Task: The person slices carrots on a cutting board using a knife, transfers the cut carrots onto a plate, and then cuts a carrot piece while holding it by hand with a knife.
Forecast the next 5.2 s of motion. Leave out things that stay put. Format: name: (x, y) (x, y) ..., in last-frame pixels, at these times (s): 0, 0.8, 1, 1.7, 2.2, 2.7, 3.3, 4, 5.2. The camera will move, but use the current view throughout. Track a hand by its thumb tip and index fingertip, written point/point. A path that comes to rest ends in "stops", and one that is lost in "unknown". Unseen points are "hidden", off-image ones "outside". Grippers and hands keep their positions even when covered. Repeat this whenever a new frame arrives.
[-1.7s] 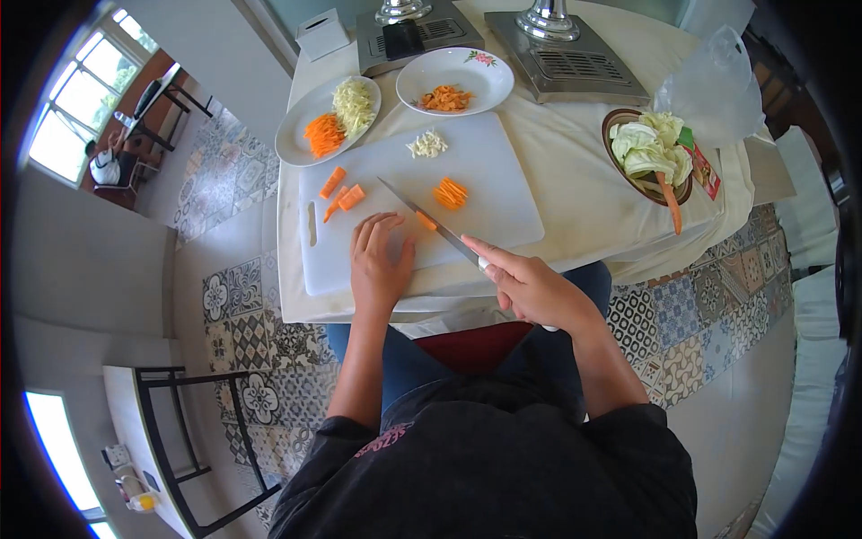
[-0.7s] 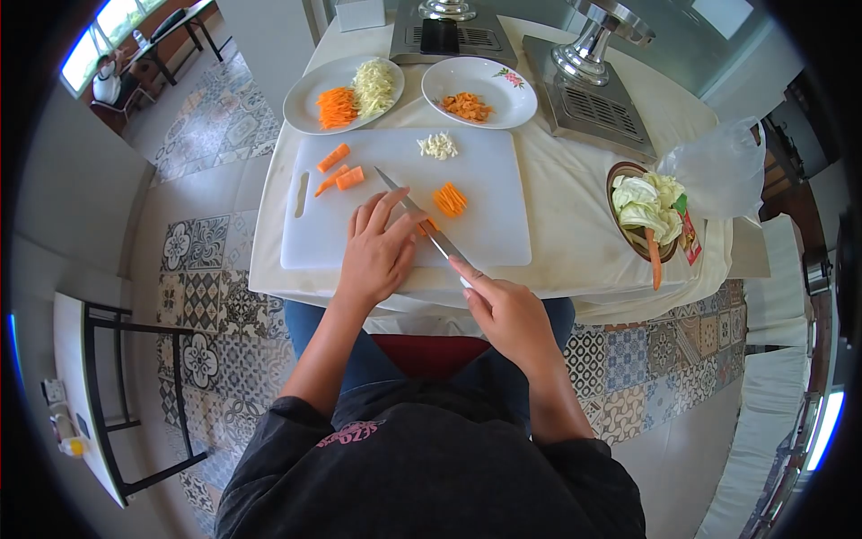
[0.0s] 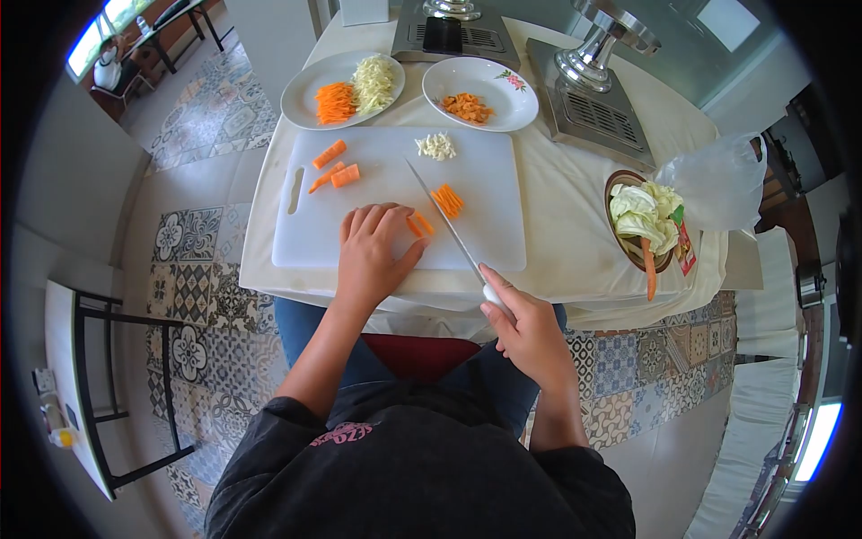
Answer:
white-handled kitchen knife: (458, 240) (446, 242) (444, 242) (445, 242) (435, 246) (448, 247) (451, 231) (454, 243) (463, 250)
left hand: (415, 238)/(409, 212) (413, 244)/(419, 228) (414, 243)/(418, 229) (412, 240)/(417, 193) (402, 244)/(405, 199) (415, 254)/(420, 231) (428, 246)/(430, 226) (418, 228)/(438, 201) (407, 234)/(397, 235)
right hand: (487, 309)/(486, 265) (487, 312)/(475, 260) (486, 313)/(474, 260) (487, 317)/(473, 258) (477, 325)/(456, 274) (486, 309)/(475, 261) (493, 302)/(476, 262) (492, 307)/(473, 269) (487, 319)/(488, 273)

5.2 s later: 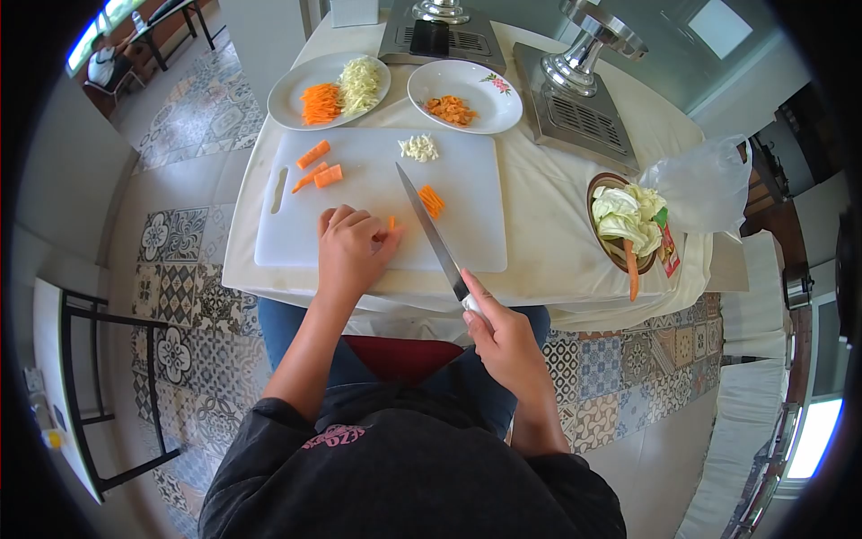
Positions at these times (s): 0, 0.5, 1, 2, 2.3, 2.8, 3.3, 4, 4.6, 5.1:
white-handled kitchen knife: (443, 251) (423, 262) (420, 260) (420, 249) (420, 251) (420, 244) (441, 247) (431, 256) (422, 251) (417, 251)
left hand: (388, 235)/(378, 235) (387, 238)/(384, 230) (389, 233)/(386, 226) (390, 236)/(390, 226) (390, 236)/(390, 226) (385, 238)/(387, 222) (393, 221)/(397, 213) (372, 227)/(366, 224) (392, 235)/(390, 226) (389, 235)/(388, 231)
right hand: (467, 319)/(468, 273) (450, 325)/(448, 279) (444, 323)/(439, 273) (453, 316)/(443, 269) (449, 318)/(442, 268) (448, 317)/(443, 266) (465, 314)/(466, 265) (455, 322)/(453, 272) (451, 320)/(444, 271) (450, 321)/(439, 273)

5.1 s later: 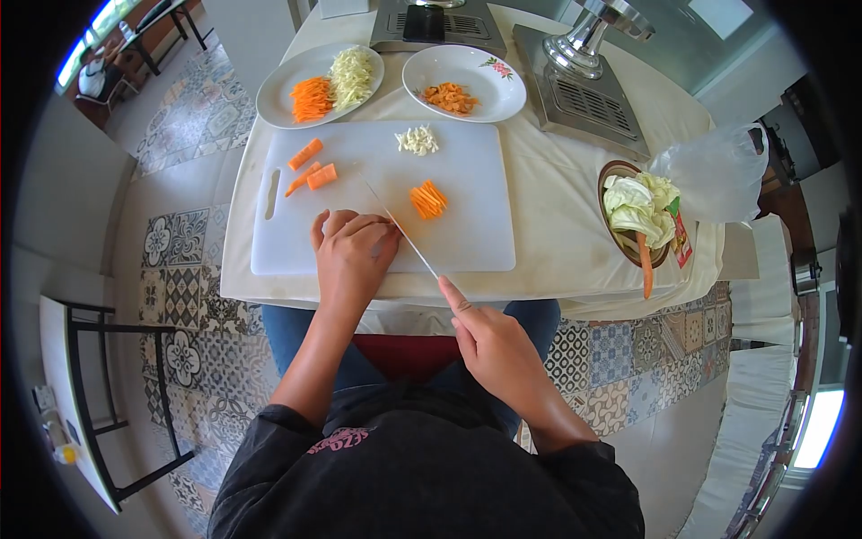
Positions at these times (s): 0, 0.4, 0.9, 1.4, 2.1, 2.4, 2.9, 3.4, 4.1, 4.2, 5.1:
white-handled kitchen knife: (419, 255) (413, 246) (424, 251) (437, 239) (437, 252) (433, 249) (426, 238) (431, 243) (445, 236) stops
left hand: (389, 236)/(388, 232) (390, 239)/(388, 233) (391, 238)/(392, 229) (381, 234)/(381, 223) (398, 238)/(402, 224) (399, 238)/(401, 225) (399, 238)/(401, 224) (396, 238)/(396, 225) (398, 209)/(404, 194) (396, 211)/(404, 193) (409, 228)/(428, 210)
right hand: (456, 326)/(443, 277) (454, 313)/(438, 265) (463, 311)/(448, 266) (476, 307)/(462, 262) (474, 309)/(460, 262) (474, 307)/(460, 262) (461, 291)/(448, 249) (478, 306)/(458, 269) (479, 302)/(470, 258) (481, 299)/(470, 257) (477, 294)/(457, 264)

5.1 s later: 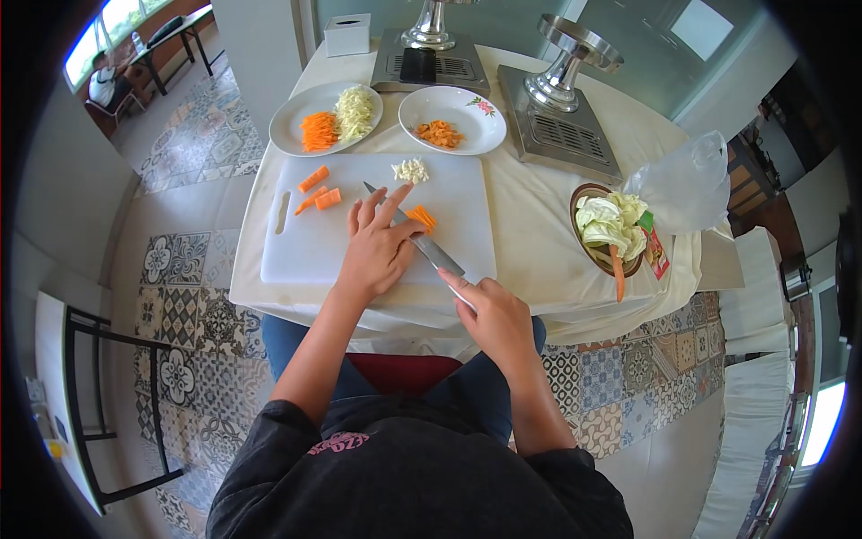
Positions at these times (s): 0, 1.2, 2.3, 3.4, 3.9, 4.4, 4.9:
white-handled kitchen knife: (432, 249) (426, 280) (457, 334) (450, 320) (446, 310) (421, 276) (322, 139)
bunch of thin carrot sticks: (423, 218) (423, 218) (427, 221) (435, 222) (438, 218) (408, 184) (318, 97)
thick carrot chunk: (329, 198) (335, 210) stops
left hand: (403, 242)/(419, 228) (327, 228)/(327, 207) (409, 227)/(428, 210) (421, 229)/(427, 210) (416, 219)/(433, 207) (383, 188)/(401, 180) (310, 102)/(320, 99)
right hand: (462, 301)/(444, 272) (453, 329)/(442, 287) (486, 374)/(477, 340) (468, 360)/(463, 325) (463, 349)/(459, 316) (441, 319)/(435, 285) (332, 144)/(331, 133)

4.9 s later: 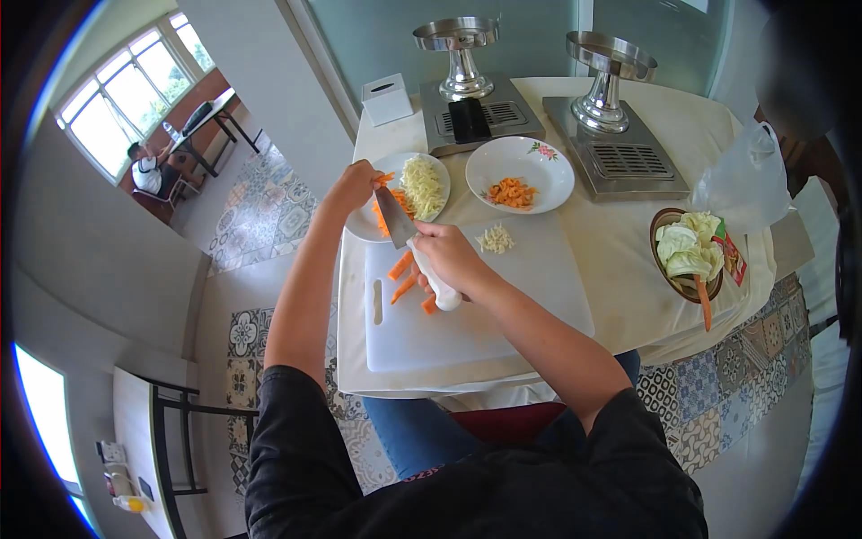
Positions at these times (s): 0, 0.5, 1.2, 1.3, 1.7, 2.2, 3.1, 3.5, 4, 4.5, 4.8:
white-handled kitchen knife: (403, 232) (406, 230) (506, 252) (518, 252) (559, 240) (503, 194) (480, 242) (479, 314) (474, 317) (470, 313) (464, 307)
bunch of thin carrot sticks: (382, 181) (387, 188) (388, 200) stops
thick carrot chunk: (430, 305) (430, 305) (430, 305) (430, 305) (430, 305) (430, 305) (471, 281) (475, 282) (475, 282) (473, 280) (467, 279)
left hand: (374, 183)/(383, 178) (376, 185)/(387, 180) (377, 187)/(381, 182) (383, 187)/(385, 183) (381, 184)/(384, 183) (401, 310)/(398, 301) (458, 279)/(477, 269) (456, 282)/(476, 268) (457, 284)/(476, 271) (459, 282)/(474, 267) (457, 283)/(467, 267)
right hand: (416, 238)/(409, 222) (422, 240)/(418, 223) (541, 280)/(523, 254) (556, 282)/(539, 253) (592, 275)/(577, 244) (533, 238)/(520, 206) (524, 272)/(509, 226) (513, 319)/(488, 271) (513, 319)/(487, 282) (509, 315)/(486, 285) (506, 312)/(484, 283)

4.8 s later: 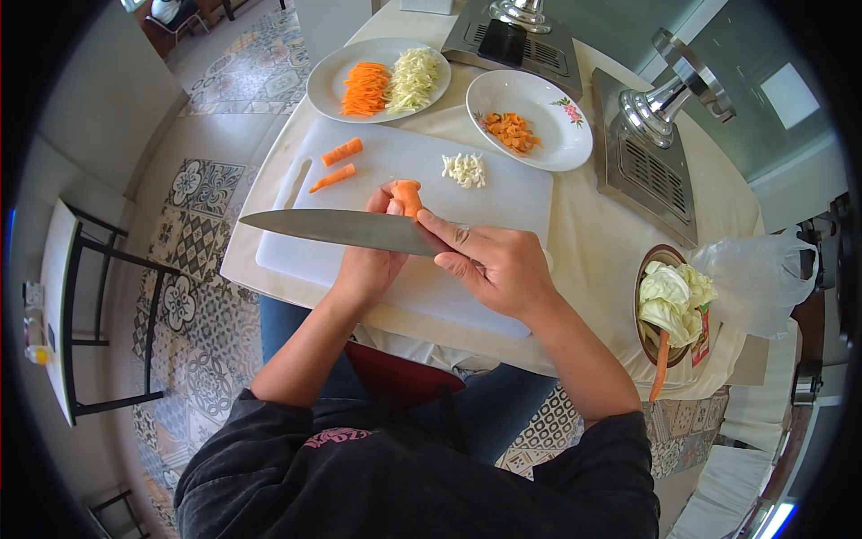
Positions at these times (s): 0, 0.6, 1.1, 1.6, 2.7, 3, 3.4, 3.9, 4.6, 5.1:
white-handled kitchen knife: (385, 232) (386, 231) (388, 235) (387, 237) (391, 226) (394, 222) (395, 223) (484, 98) (538, 108) (456, 122)
thick carrot chunk: (407, 198) (414, 197) (416, 202) (417, 206) (424, 210) (429, 248) (429, 251) (425, 217) (464, 126) (443, 135)
left hand: (391, 197)/(415, 184) (395, 199)/(422, 182) (431, 232)/(422, 185) (429, 237)/(426, 193) (430, 259)/(439, 204) (428, 257)/(442, 201) (423, 260)/(440, 207) (424, 240)/(432, 184) (459, 146)/(472, 110) (449, 137)/(453, 98)
right hand: (436, 261)/(425, 212) (437, 262)/(429, 205) (447, 262)/(434, 205) (442, 266)/(431, 212) (450, 264)/(437, 205) (454, 258)/(439, 198) (455, 255)/(436, 201) (519, 159)/(518, 126) (543, 147)/(536, 114) (491, 174)/(507, 120)

